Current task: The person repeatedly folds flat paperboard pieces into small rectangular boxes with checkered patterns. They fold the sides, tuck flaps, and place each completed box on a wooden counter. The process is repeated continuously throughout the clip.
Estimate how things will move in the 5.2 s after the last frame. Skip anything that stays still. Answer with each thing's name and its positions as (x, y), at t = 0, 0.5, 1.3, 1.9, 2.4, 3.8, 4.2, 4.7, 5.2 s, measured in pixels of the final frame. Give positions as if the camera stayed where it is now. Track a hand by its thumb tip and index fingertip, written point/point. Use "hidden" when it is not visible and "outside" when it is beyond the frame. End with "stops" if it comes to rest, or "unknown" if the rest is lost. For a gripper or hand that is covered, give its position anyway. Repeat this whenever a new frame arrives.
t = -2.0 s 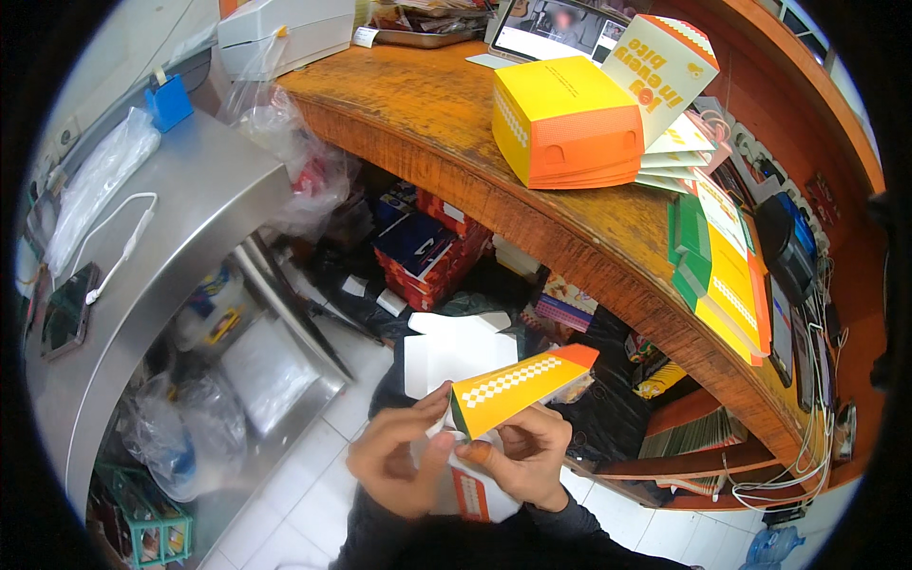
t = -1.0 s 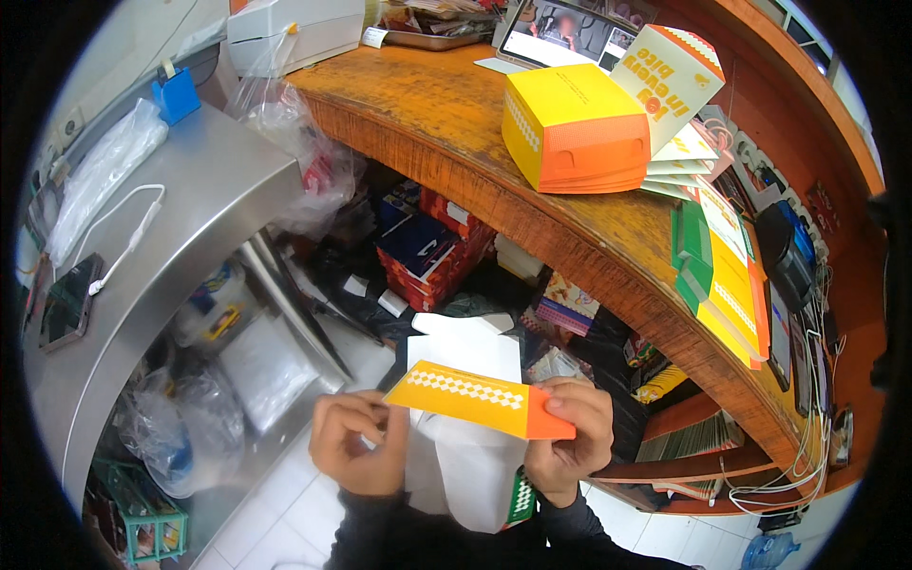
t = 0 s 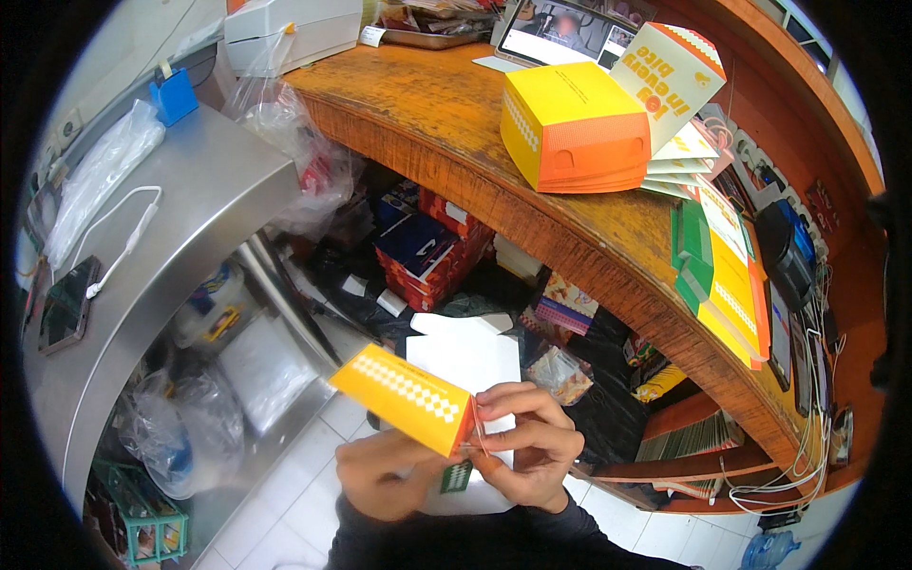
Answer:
yellow, orange and green paperboard box: (416, 406) (418, 358) (392, 425) (588, 121) (604, 112) stops
yellow, orange and green paperboard box: (467, 373) (467, 373) (467, 373) (467, 373) (439, 423) (507, 401) (506, 398) (503, 417) (452, 404)
left hand: (459, 466)/(449, 437) (443, 442)/(444, 423) (371, 421)/(365, 393) (426, 400)/(376, 347) (428, 405)/(379, 349) (470, 419)/(477, 396) (464, 420)/(456, 418) (467, 438)/(456, 434) (447, 422)/(427, 386)
right hand: (468, 455)/(478, 441) (485, 456)/(476, 391) (408, 516)/(403, 399) (553, 115)/(616, 109) (522, 277)/(571, 234) (508, 402)/(504, 384) (492, 397)/(508, 388) (470, 437)/(476, 412) (465, 476)/(455, 417)

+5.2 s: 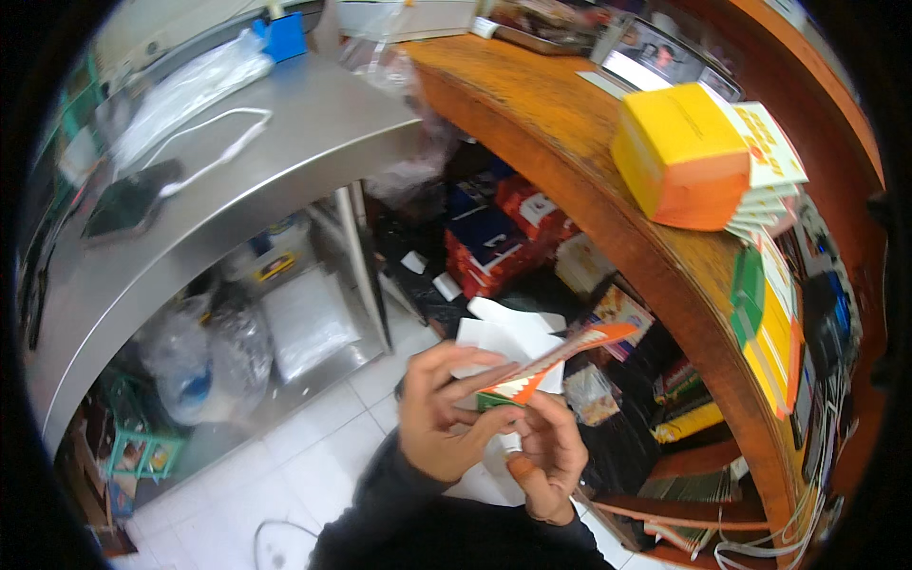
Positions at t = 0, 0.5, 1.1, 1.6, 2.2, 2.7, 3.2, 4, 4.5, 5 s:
yellow, orange and green paperboard box: (530, 378) (587, 378) (553, 346) (553, 338) (611, 325) (602, 310) (622, 339) (696, 399) (676, 422) (581, 408)
left hand: (506, 400)/(498, 361) (561, 329)/(537, 300) (564, 370)/(570, 345) (582, 387)/(595, 345) (553, 388)/(570, 309) (528, 426)/(545, 395) (608, 433)/(626, 398) (623, 436)/(612, 404) (591, 412)/(586, 391) (511, 340)/(508, 322)
right hand: (507, 457)/(517, 396) (645, 368)/(685, 344) (604, 419)/(627, 378) (578, 378)/(596, 366) (631, 360)/(669, 323) (608, 362)/(662, 313) (661, 414)/(658, 371) (665, 374)/(699, 351) (654, 368)/(706, 343) (610, 324)/(679, 289)

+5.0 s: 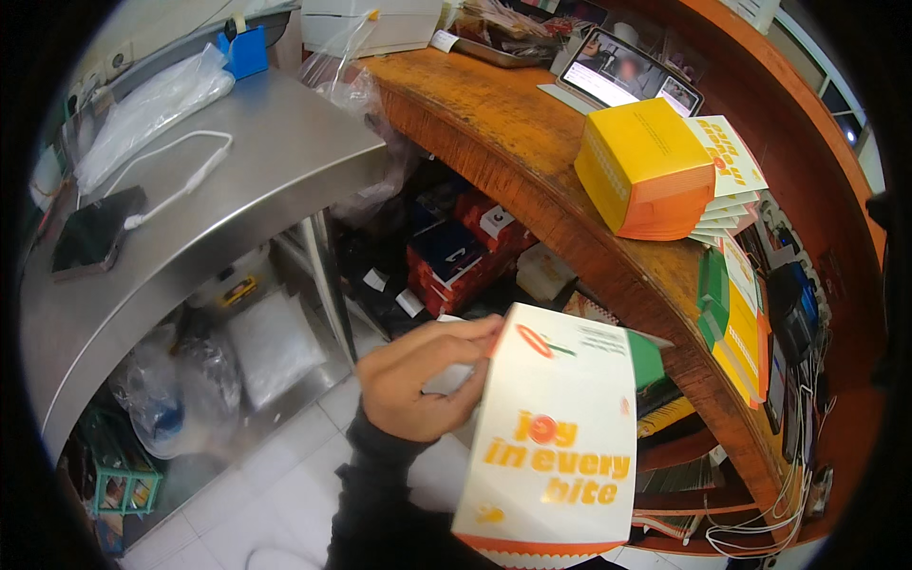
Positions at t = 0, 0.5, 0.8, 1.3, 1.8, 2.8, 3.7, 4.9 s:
yellow, orange and green paperboard box: (559, 420) (447, 333) (429, 345) (409, 372) (396, 368) (472, 308) (583, 375) (611, 384)
left hand: (485, 361)/(481, 344) (469, 336)/(463, 305) (506, 395)/(500, 329) (485, 380)/(505, 340) (501, 380)/(488, 332) (457, 307)/(466, 276) (566, 410)/(602, 382) (576, 425)/(572, 391)
right hand: (580, 338)/(645, 299) (551, 370)/(566, 340) (559, 373)/(564, 338) (547, 372)/(561, 358) (524, 374)/(537, 359) (575, 353)/(580, 331) (617, 418)/(639, 371) (559, 398)/(593, 362)

